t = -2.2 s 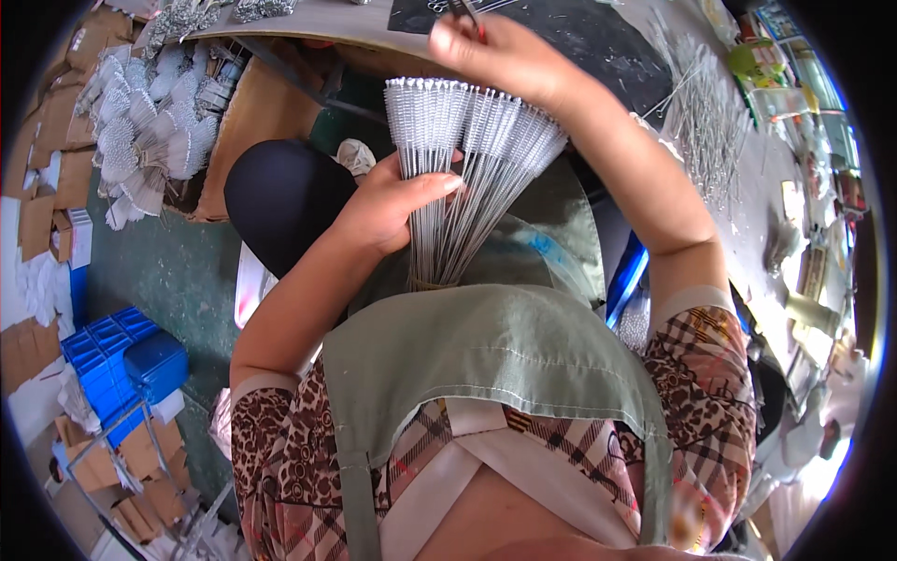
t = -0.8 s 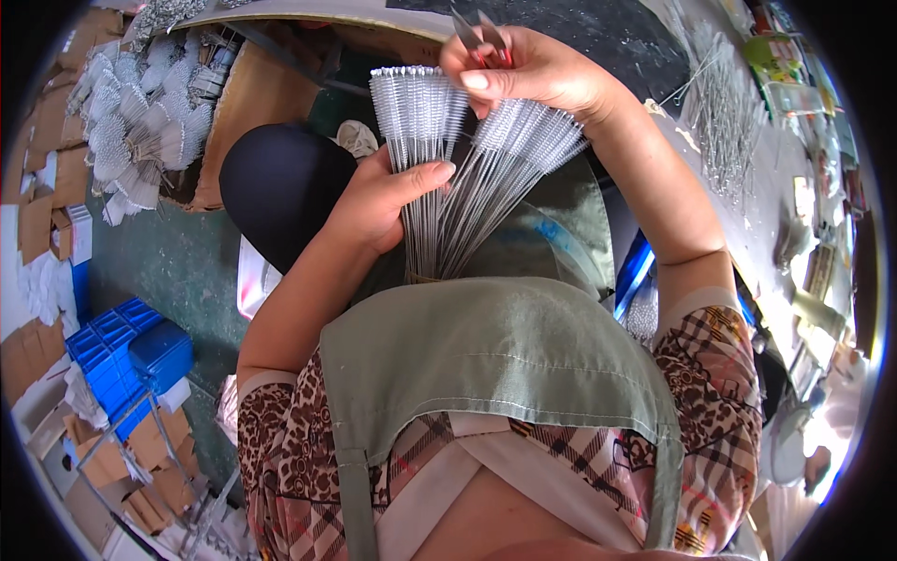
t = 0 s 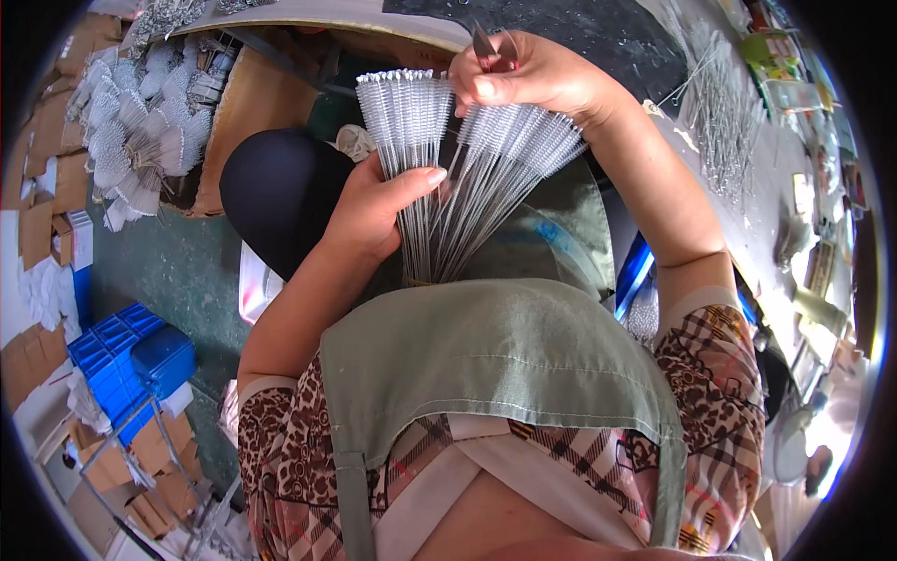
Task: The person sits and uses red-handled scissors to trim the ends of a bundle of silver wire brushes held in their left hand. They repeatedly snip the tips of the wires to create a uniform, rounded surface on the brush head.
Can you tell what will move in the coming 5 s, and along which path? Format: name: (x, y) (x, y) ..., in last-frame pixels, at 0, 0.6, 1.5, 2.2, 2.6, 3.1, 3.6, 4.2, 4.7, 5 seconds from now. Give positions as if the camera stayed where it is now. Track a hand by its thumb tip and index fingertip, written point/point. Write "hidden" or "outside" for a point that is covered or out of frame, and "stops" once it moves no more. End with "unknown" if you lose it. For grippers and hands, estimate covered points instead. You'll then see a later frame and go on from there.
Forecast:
red-handled scissors: (493, 49) (465, 36) (478, 39) (496, 57) (469, 40) (470, 54) (478, 44) (474, 59) (460, 30) (466, 46)
left hand: (431, 173)/(437, 155) (438, 170)/(447, 152) (439, 176)/(442, 160) (442, 173)/(444, 150) (434, 171)/(438, 152) (437, 169)/(440, 146) (434, 169)/(435, 144) (435, 167)/(434, 146) (425, 164)/(421, 142) (431, 165)/(426, 140)
right hand: (473, 106)/(463, 93) (456, 99)/(458, 87) (468, 94)/(466, 87) (472, 104)/(478, 101) (456, 101)/(464, 87) (465, 103)/(457, 88) (464, 96)/(469, 84) (449, 75)/(460, 90) (438, 89)/(441, 73) (451, 98)/(450, 80)

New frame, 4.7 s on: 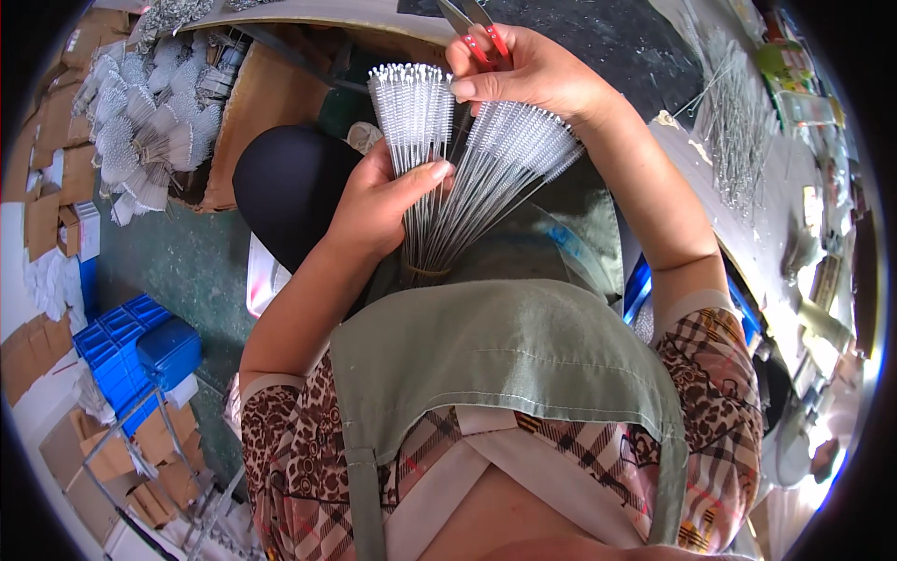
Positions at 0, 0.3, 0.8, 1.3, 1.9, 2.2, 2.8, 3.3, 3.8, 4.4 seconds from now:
red-handled scissors: (479, 34) (485, 51) (480, 43) (485, 48) (487, 51) (479, 49) (496, 58) (479, 31) (477, 36) (481, 44)
right hand: (455, 94)/(458, 76) (468, 104)/(467, 84) (465, 103)/(470, 86) (466, 102)/(459, 81) (470, 97)/(454, 80) (474, 102)/(459, 89) (471, 85)/(480, 97) (450, 86)/(459, 71) (457, 95)/(450, 75) (459, 97)/(457, 79)

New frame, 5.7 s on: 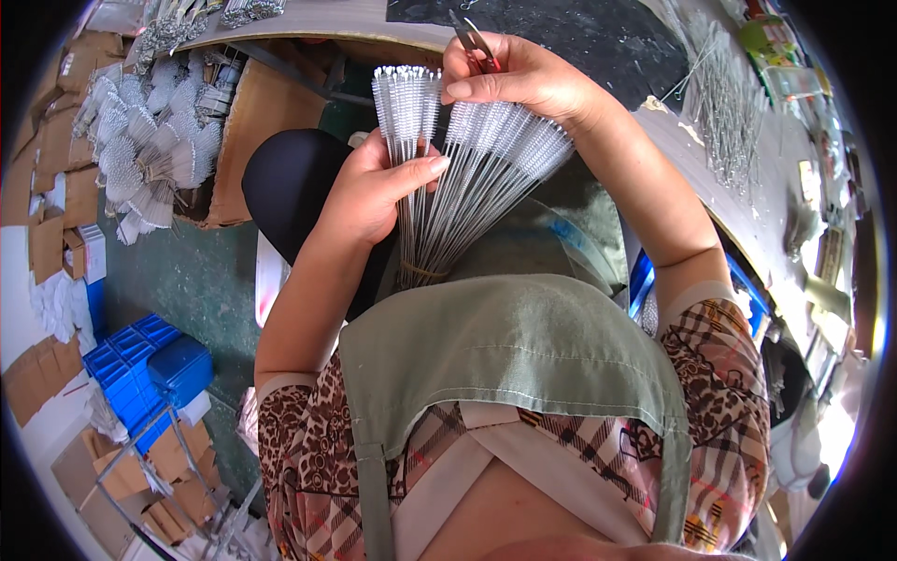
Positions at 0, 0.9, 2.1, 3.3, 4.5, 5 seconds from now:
right hand: (454, 96)/(448, 78) (459, 97)/(469, 89) (451, 89)/(463, 82) (457, 94)/(454, 77) (462, 94)/(463, 91) (463, 93)/(454, 78)

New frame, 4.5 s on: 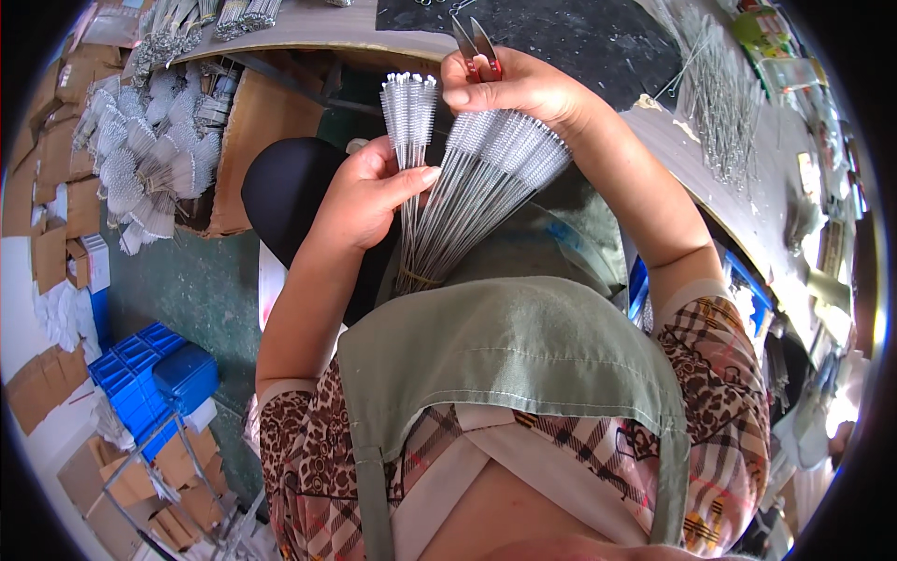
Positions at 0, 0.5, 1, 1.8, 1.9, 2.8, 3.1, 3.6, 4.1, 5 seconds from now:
bundle of silver wire brushes: (457, 173) (453, 172) (458, 174) (461, 173) (461, 174) (462, 177) (463, 177) (463, 175) (468, 179) (462, 216)
red-handled scissors: (478, 55) (469, 44) (473, 48) (483, 53) (486, 53) (490, 50) (497, 62) (501, 61) (496, 65) (509, 102)
left hand: (432, 169)/(429, 157) (435, 171)/(426, 157) (448, 173)/(438, 155) (444, 170)/(436, 158) (440, 170)/(433, 156) (426, 149)/(430, 157) (434, 154)/(436, 156) (424, 146)/(437, 149) (403, 127)/(440, 143) (400, 141)/(414, 125)
right hand: (451, 100)/(453, 98) (453, 100)/(444, 85) (449, 98)/(451, 88) (454, 110)/(453, 89) (455, 108)/(454, 90) (455, 99)/(444, 82) (470, 113)/(427, 78) (474, 110)/(436, 79) (469, 119)/(436, 91) (466, 168)/(438, 113)

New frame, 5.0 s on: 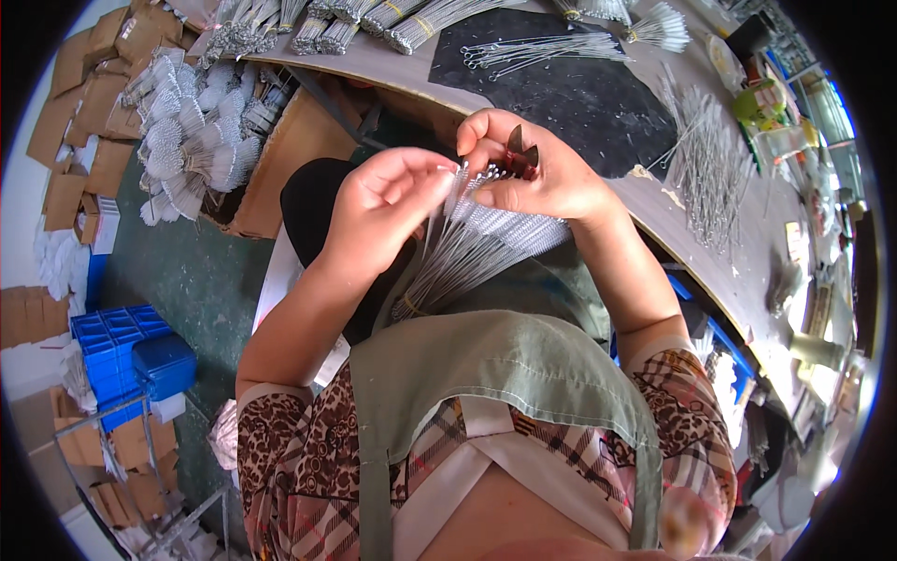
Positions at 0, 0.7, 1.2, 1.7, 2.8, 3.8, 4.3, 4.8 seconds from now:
bundle of silver wire brushes: (469, 241) (485, 257) (236, 284) hidden hidden hidden hidden hidden
red-handled scissors: (520, 154) (508, 173) (567, 99) (505, 138) (434, 248) (530, 193) (529, 182) (516, 207)
bundle of silver wire brushes: (446, 17) (446, 17) (446, 17) (446, 17) (402, 126) (454, 202) (470, 202) (476, 213)
left hand: (432, 172)/(444, 163) (460, 303)/(487, 254) (242, 271)/(217, 247) (334, 309)/(329, 262) (394, 123)/(391, 95) (462, 217)/(477, 191) (484, 226)/(469, 181) (482, 230)/(468, 190)
right hand: (480, 201)/(465, 155) (472, 178)/(467, 167) (534, 105)/(534, 116) (486, 144)/(483, 162) (428, 250)/(407, 216) (484, 235)/(481, 163) (504, 180)/(503, 169) (512, 198)/(499, 184)

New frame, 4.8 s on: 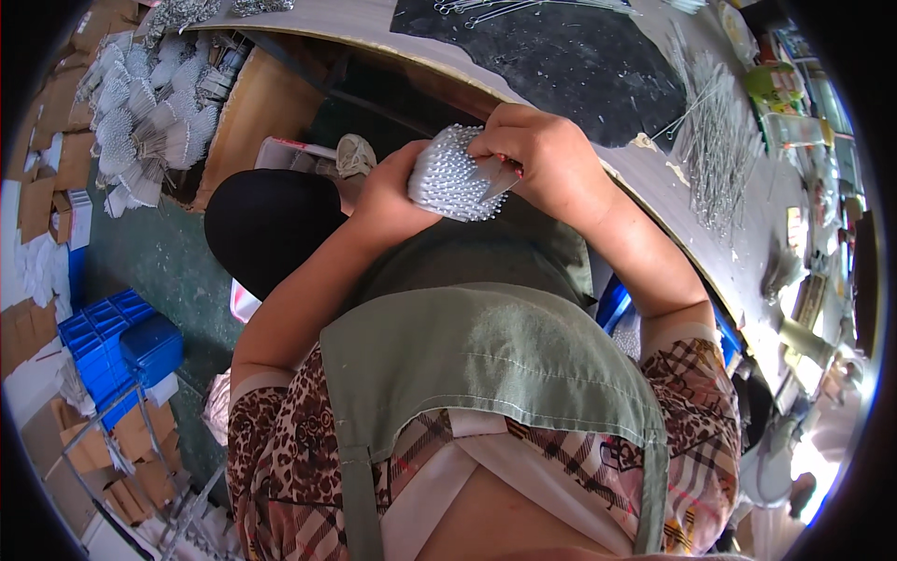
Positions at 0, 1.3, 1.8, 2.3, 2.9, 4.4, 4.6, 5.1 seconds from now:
red-handled scissors: (502, 177) (629, 110) (531, 204) (521, 203) (530, 210) (531, 229) stops
bundle of silver wire brushes: (455, 174) (469, 170) (478, 184) (478, 188) (478, 196) (484, 220) stops
left hand: (462, 198)/(446, 152) (460, 189)/(450, 150) (466, 205)/(462, 160) (468, 212)/(466, 169) (473, 218)/(469, 174) (459, 251)/(479, 202) stops
right hand: (497, 166)/(482, 151) (656, 118)/(612, 140) (537, 200)/(534, 230) (531, 196)/(529, 235) (540, 225)/(543, 211) (529, 224)/(548, 254) (528, 218)/(549, 256) (532, 215)/(555, 255)

